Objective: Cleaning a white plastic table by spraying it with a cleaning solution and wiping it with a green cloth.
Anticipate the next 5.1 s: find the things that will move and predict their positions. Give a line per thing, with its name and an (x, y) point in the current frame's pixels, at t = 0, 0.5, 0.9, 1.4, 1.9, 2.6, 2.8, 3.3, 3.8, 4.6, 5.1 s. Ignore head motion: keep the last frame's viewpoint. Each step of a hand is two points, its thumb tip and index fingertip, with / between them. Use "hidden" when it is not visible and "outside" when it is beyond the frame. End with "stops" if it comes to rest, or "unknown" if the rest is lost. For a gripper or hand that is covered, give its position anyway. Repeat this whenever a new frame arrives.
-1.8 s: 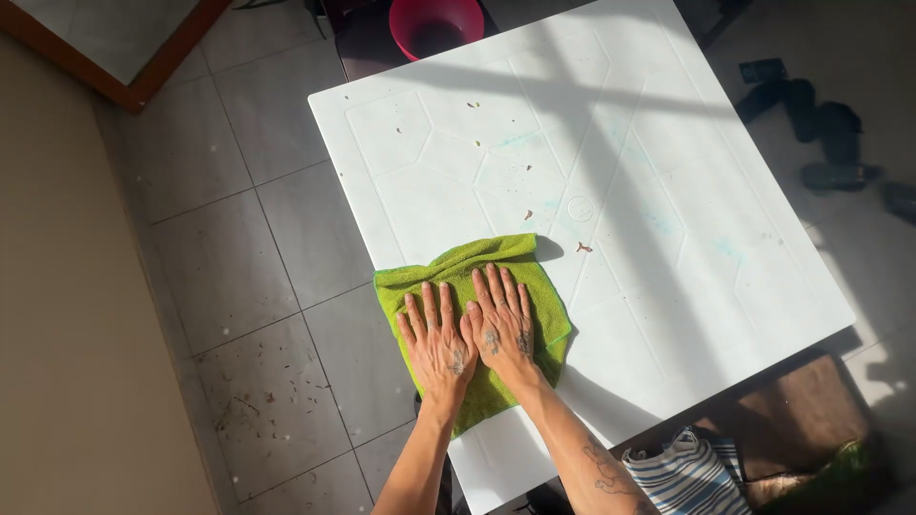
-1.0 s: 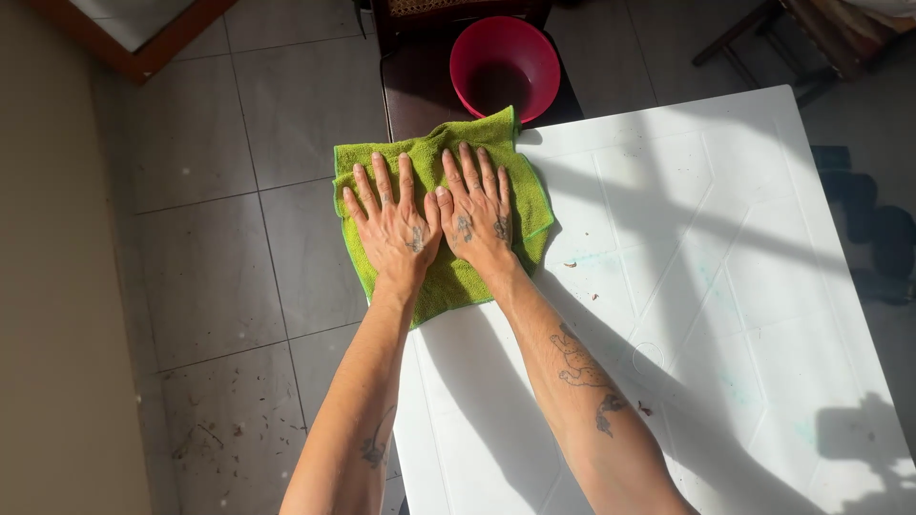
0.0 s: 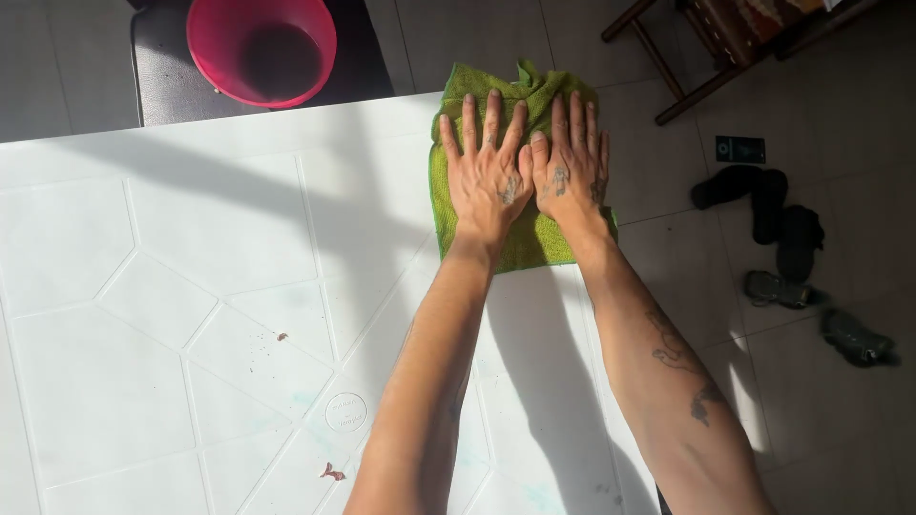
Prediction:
green cloth: (521, 169) (403, 261) (108, 420) (326, 352) (586, 456) outside outside outside outside (262, 436) outside
left hand: (530, 148)/(520, 102) (371, 271)/(350, 219) (61, 451)/(32, 406) (349, 359)/(341, 313) (591, 501)/(604, 455) outside outside outside outside (227, 455)/(210, 393) outside
right hand: (540, 136)/(560, 97) (384, 259)/(401, 212) (58, 424)/(66, 374) (344, 335)/(343, 290) (606, 468)/(624, 432) outside outside outside outside (234, 426)/(262, 371) outside

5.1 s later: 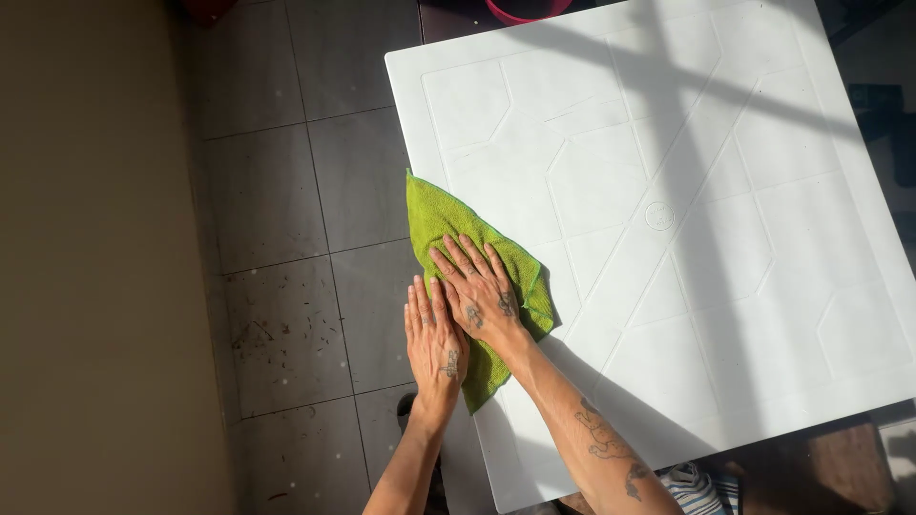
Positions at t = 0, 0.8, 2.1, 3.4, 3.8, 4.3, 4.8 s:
green cloth: (474, 289) (462, 137) (747, 34) (495, 133) (693, 68) (789, 121) (563, 195)
left hand: (457, 327)/(443, 287) (450, 150)/(435, 115) (767, 8)/outside (494, 136)/(473, 102) (699, 56)/(678, 19) (791, 131)/(796, 99) (536, 201)/(524, 169)
right hand: (461, 302)/(434, 257) (447, 123)/(438, 93) outside (499, 118)/(482, 80) (704, 30)/outside (809, 118)/(830, 83) (548, 181)/(556, 144)

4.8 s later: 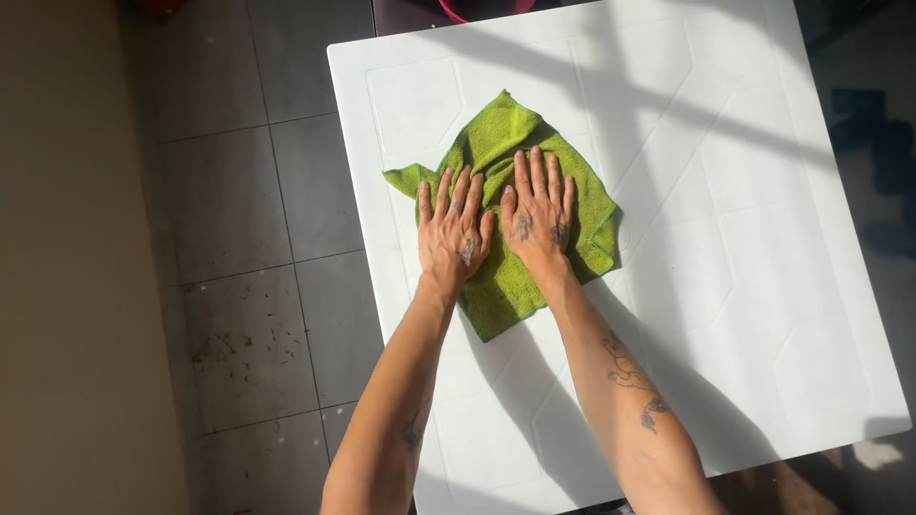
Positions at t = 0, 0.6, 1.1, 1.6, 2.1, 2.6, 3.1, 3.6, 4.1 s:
green cloth: (512, 212) (460, 306) (685, 230) (759, 146) (763, 94) (748, 44) (723, 21) (707, 33) (758, 247)
left hand: (481, 220)/(470, 184) (460, 317)/(445, 274) (678, 238)/(661, 189) (764, 154)/(755, 109) (772, 87)/(762, 45) (756, 27)/outside (742, 4)/outside (735, 26)/(692, 15) (775, 274)/(746, 295)
right hand: (496, 197)/(505, 156) (465, 282)/(456, 239) (699, 204)/(710, 171) (777, 132)/(800, 92) (787, 80)/(806, 40) (760, 19)/outside outside outside (727, 266)/(697, 264)

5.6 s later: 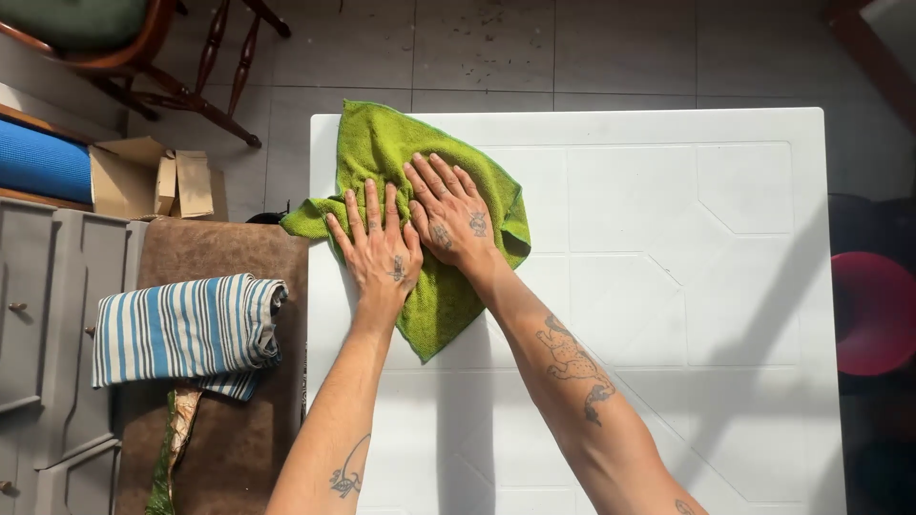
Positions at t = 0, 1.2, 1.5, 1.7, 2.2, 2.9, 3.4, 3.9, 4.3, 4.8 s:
green cloth: (422, 222) (735, 205) (554, 215) (446, 232) (416, 283) (774, 345) (723, 443) (436, 507) outside outside
left hand: (404, 218)/(385, 177) (726, 213)/(736, 168) (527, 230)/(525, 184) (421, 257)/(414, 210) (393, 302)/(374, 266) (759, 367)/(767, 324) (692, 457)/(695, 416) outside/(387, 488) outside outside
right hand: (410, 196)/(402, 156) (741, 185)/(757, 144) (536, 199)/(540, 158) (428, 222)/(423, 180) (394, 284)/(381, 244) (780, 359)/(801, 325) (713, 425)/(727, 388) (406, 513)/(407, 475) outside outside

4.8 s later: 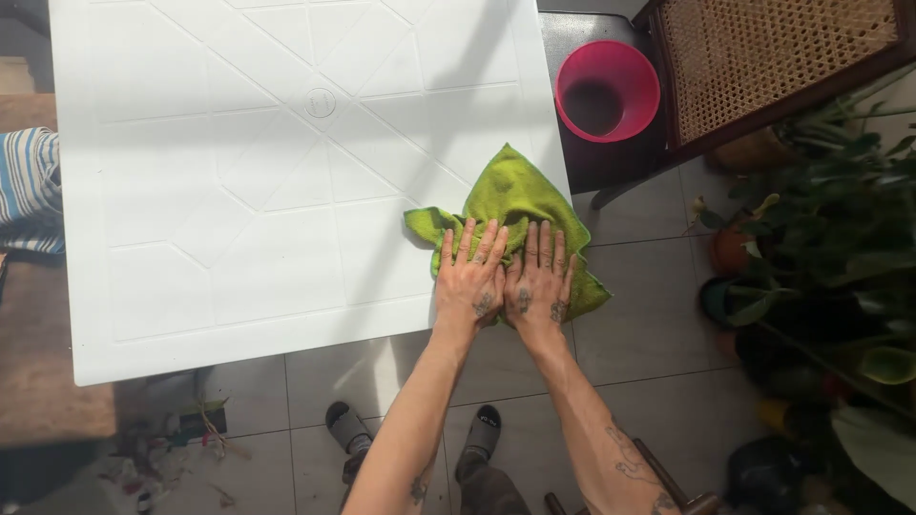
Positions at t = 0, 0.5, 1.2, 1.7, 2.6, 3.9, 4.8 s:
green cloth: (508, 240) (489, 235) (111, 292) outside (69, 222) outside (501, 259)
left hand: (507, 265)/(517, 226) (458, 250)/(456, 215) (68, 321)/(48, 304) outside (130, 206)/(123, 175) outside (539, 302)/(551, 270)
right hand: (524, 257)/(542, 223) (478, 235)/(485, 201) (77, 299)/(33, 280) outside (236, 196)/(234, 197) (297, 179)/(291, 173) (548, 262)/(544, 269)

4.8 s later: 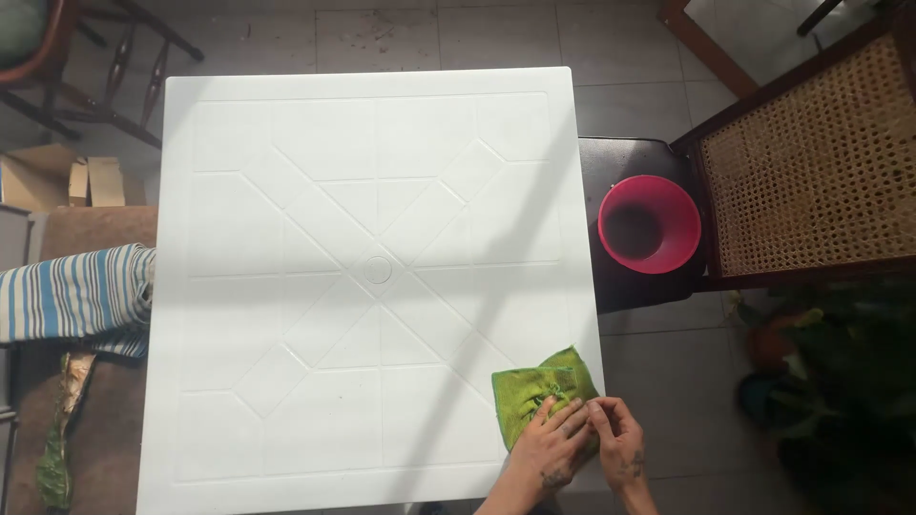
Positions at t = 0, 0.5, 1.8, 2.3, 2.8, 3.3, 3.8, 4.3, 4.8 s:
green cloth: (547, 405) outside outside (414, 412) (342, 374) (383, 440) (273, 428) (594, 435) (503, 223)
left hand: (584, 459)/(596, 427) outside outside (403, 395)/(396, 360) (407, 350)/(380, 327) (371, 441)/(358, 420) (310, 429)/(292, 409) (615, 454)/(631, 445) (530, 237)/(540, 214)
right hand: (592, 414)/(587, 418) outside outside (532, 440)/(540, 470) (545, 439)/(544, 466) (568, 446)/(564, 471) (566, 437)/(558, 472) (709, 486)/outside (655, 439)/(632, 468)

